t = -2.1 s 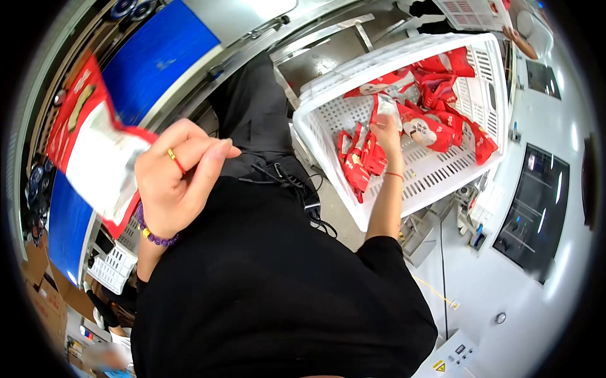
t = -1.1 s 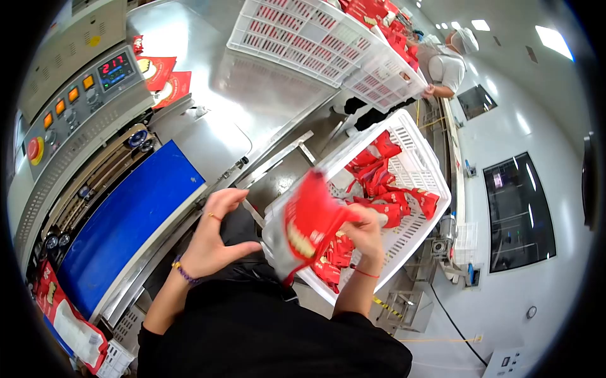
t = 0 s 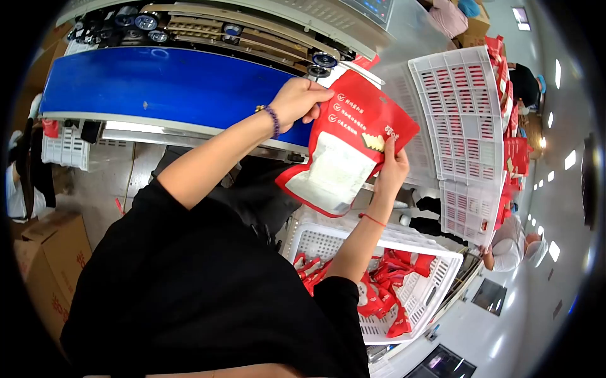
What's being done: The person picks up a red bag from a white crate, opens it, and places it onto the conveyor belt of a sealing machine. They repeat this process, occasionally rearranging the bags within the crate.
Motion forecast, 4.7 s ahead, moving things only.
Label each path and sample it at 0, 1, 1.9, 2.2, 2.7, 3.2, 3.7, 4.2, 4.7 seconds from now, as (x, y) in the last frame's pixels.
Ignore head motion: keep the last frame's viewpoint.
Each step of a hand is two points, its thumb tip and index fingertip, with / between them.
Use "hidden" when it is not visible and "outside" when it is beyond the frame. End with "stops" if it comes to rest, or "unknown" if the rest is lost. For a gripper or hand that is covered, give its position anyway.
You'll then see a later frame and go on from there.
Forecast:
red snack bag: (348, 144) (260, 137) hidden hidden hidden hidden hidden hidden hidden
red snack bag: hidden hidden (335, 269) (346, 282) (323, 203) (309, 176) (348, 148) (323, 126) (256, 113)
left hand: (332, 90)/(330, 100) (237, 108)/(244, 112) (317, 211)/(315, 214) (319, 231)/(322, 225) (306, 207)/(318, 192) (285, 148)/(289, 143) (336, 94)/(330, 107) (301, 61)/(295, 74) (207, 64)/(215, 78)
right hand: (392, 137)/(386, 133) (376, 170)/(356, 171) (333, 282)/(328, 283) (368, 290)/(360, 295) (355, 253)/(392, 258) (332, 188)/(350, 176) (397, 146)/(382, 144) (374, 104)/(362, 116) (324, 94)/(315, 108)

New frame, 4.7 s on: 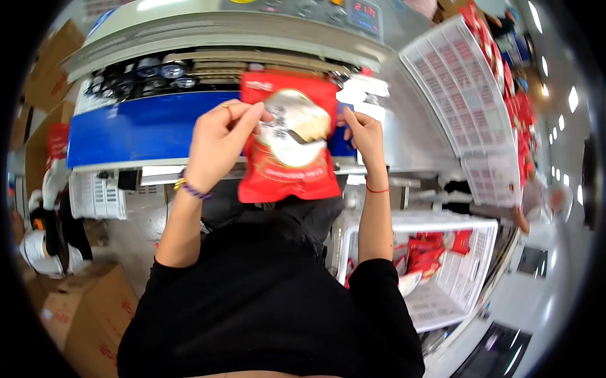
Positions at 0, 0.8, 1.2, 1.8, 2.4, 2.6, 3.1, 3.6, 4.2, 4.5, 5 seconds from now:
red snack bag: (290, 137) (91, 140) (91, 140) (91, 140) hidden hidden hidden hidden hidden hidden hidden
red snack bag: (409, 283) (409, 283) (416, 280) (401, 278) (374, 274) (389, 282) (414, 269) (366, 203) (351, 201) (335, 218) (316, 216)

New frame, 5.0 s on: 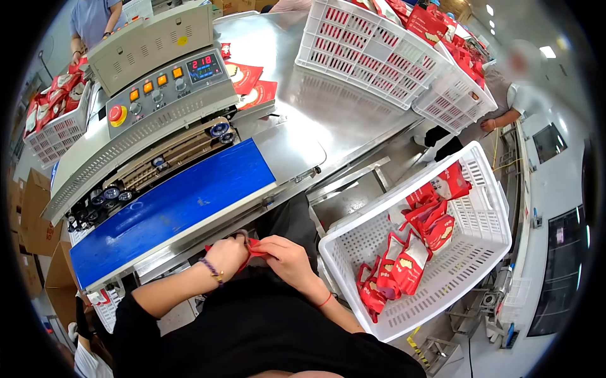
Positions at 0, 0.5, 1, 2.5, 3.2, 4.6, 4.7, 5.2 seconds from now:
red snack bag: (248, 251) (264, 248) (242, 249) (266, 212) (264, 218) (261, 216) (262, 212) (254, 215)
left hand: (236, 254)/(238, 247) (241, 248)/(247, 244) (215, 260)/(222, 256) (216, 217)/(216, 206) (214, 222)/(214, 210) (210, 223)/(212, 215) (210, 225)/(211, 216) (203, 228)/(206, 220)
right hand: (267, 251)/(260, 245) (279, 242)/(276, 237) (260, 245)/(252, 240) (303, 207)/(297, 198) (297, 205)/(291, 198) (292, 204)/(287, 196) stops

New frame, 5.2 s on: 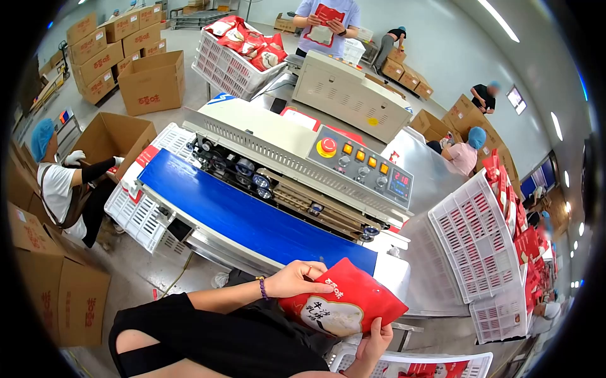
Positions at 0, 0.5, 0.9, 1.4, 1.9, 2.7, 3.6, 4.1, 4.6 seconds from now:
red snack bag: (343, 302) (341, 303) (383, 299) (388, 280) (357, 270) (197, 192) (197, 192) (197, 192) hidden
left hand: (328, 289)/(332, 286) (327, 289)/(332, 287) (379, 275)/(370, 280) (373, 241)/(369, 248) (332, 226)/(317, 231) (244, 302)/(230, 295) (252, 286)/(232, 265) (252, 289)/(246, 280) (286, 314)/(287, 313)
right hand: (380, 316)/(378, 309) (384, 315)/(385, 306) (428, 302)/(426, 300) (416, 259)/(417, 260) (385, 242)/(394, 247) (345, 335)/(346, 340) (353, 332)/(352, 337) outside outside

